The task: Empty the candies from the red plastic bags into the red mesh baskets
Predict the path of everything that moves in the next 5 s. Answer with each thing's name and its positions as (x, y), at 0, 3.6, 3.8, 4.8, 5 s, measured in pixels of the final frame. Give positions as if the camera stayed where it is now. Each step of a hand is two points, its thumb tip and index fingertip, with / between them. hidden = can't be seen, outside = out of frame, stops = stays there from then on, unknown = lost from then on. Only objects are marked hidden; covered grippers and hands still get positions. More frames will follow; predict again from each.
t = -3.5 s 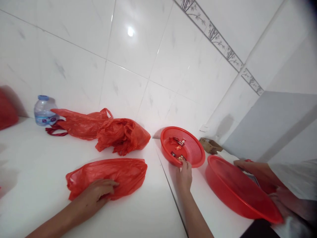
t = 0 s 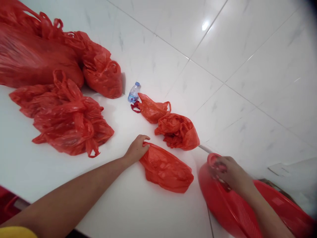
handful of wrapped candies: (219, 171) (162, 163) (162, 163) (166, 164) (166, 164)
few red and gold wrapped candies: hidden hidden (231, 162) (166, 164) (169, 165)
left hand: (147, 145)/(150, 140) (150, 146)/(150, 142) (151, 146)/(150, 142) (161, 161)/(166, 148) (159, 162)/(166, 152)

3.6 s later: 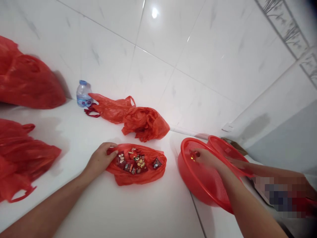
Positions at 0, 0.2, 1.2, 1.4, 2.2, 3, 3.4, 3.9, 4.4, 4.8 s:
red bag stuffed with crumpled bags: (146, 124) (146, 124) (146, 124) (146, 124) (146, 124) (147, 125) (142, 123) (148, 125) (154, 125) (153, 126)
handful of wrapped candies: (136, 163) (136, 163) (136, 163) (135, 163) (144, 157) stops
few red and gold wrapped candies: hidden (192, 137) (139, 162) (142, 162) hidden hidden hidden hidden hidden hidden
left hand: (117, 150)/(117, 146) (117, 150)/(117, 147) (131, 162)/(135, 146) (131, 163)/(137, 150) (123, 156)/(132, 146) (133, 160)/(134, 144) (132, 139)/(139, 131) (143, 135)/(150, 124) (133, 125)/(134, 126) (118, 116)/(116, 118)

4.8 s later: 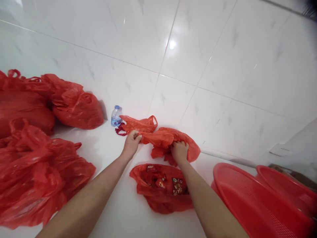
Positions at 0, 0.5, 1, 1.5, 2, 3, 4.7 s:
empty red plastic bag: (155, 138) (147, 138) (115, 129) (126, 153) (127, 161) (133, 161) (125, 155)
thin red plastic bag with handles: hidden hidden hidden hidden hidden (155, 183) outside
left hand: (143, 136)/(142, 137) (131, 137)/(125, 139) (84, 114)/(76, 108) (104, 131)/(113, 123) (103, 146)/(104, 125) (116, 153)/(113, 138) outside/(92, 225)

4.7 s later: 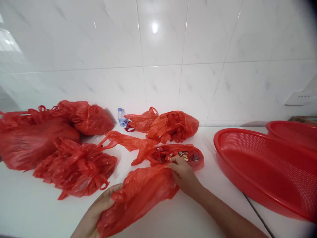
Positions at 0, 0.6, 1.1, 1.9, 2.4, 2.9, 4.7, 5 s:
thin red plastic bag with handles: (139, 197) (121, 179) (120, 173) (131, 178) hidden hidden hidden (123, 203)
dark red candy packet: hidden hidden hidden (141, 164) hidden hidden hidden (126, 191)
dark red candy packet: hidden hidden hidden hidden (165, 153) (166, 149) (155, 155) (160, 146)
left hand: (118, 196)/(120, 184) (81, 192)/(84, 173) (87, 187)/(90, 167) (118, 180)/(117, 168) unknown

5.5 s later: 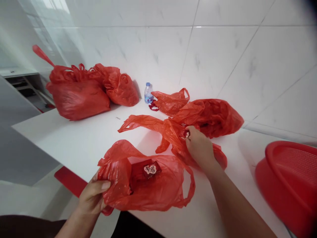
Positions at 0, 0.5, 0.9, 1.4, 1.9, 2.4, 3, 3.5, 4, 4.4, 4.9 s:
thin red plastic bag with handles: (145, 180) (145, 177) (154, 178) (188, 177) (173, 158) (200, 168) (206, 192) (208, 169) (209, 164) (205, 165) (205, 168)
dark red candy packet: (149, 170) (148, 171) (152, 171) (192, 170) (184, 169) hidden hidden hidden hidden hidden hidden
dark red candy packet: (187, 134) (141, 187) (148, 186) hidden hidden hidden hidden hidden hidden hidden hidden
left hand: (109, 185)/(114, 174) (113, 180)/(115, 168) (133, 174)/(135, 160) (172, 143)/(170, 135) (155, 132)/(156, 122) (154, 113)/(152, 110) (249, 145)/(241, 139) (220, 143)/(238, 140) (220, 124)/(211, 129) (217, 132)/(214, 134) (208, 152)/(209, 157)
right hand: (190, 136)/(187, 128) (183, 134)/(180, 133) (190, 142)/(187, 142) (235, 137)/(225, 135) (200, 185)/(200, 175) (308, 147)/(290, 136) (206, 159)/(205, 140) (222, 136)/(218, 130) (238, 125)/(220, 130) (224, 134)/(214, 125) (232, 130)/(225, 125)

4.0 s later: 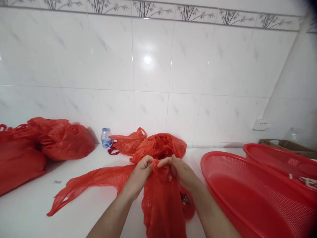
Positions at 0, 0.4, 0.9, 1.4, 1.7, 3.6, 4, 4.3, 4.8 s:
red plastic bag of assorted candies: (187, 204) (187, 204) (187, 204) (187, 204) (187, 204) (162, 201) (160, 194) (157, 180) (160, 187)
thin red plastic bag with handles: (162, 202) (162, 205) (163, 208) (164, 219) (163, 233) (27, 205) stops
handful of wrapped candies: (184, 198) (184, 198) (184, 198) (184, 198) (184, 198) (169, 194) (162, 190) stops
left hand: (157, 160)/(155, 166) (158, 167)/(156, 170) (154, 191)/(154, 195) (166, 214)/(161, 183) (153, 219)/(169, 197) (142, 185)/(145, 179) (135, 194)/(141, 187) (134, 176)/(138, 161) (138, 179)/(142, 163)
right hand: (166, 158)/(159, 165) (167, 165)/(159, 160) (171, 159)/(167, 156) (175, 156)/(173, 158) (178, 160)/(178, 163) unknown

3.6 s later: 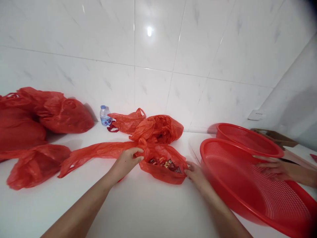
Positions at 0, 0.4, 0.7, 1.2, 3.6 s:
red plastic bag of assorted candies: (163, 165) (160, 161) (160, 148) (165, 150) (162, 174)
handful of wrapped candies: (165, 164) (160, 161) (160, 161) (161, 160) hidden
left hand: (142, 157)/(144, 153) (135, 163)/(141, 158) (135, 148)/(138, 137) (139, 150)/(143, 138) (156, 164)/(156, 160)

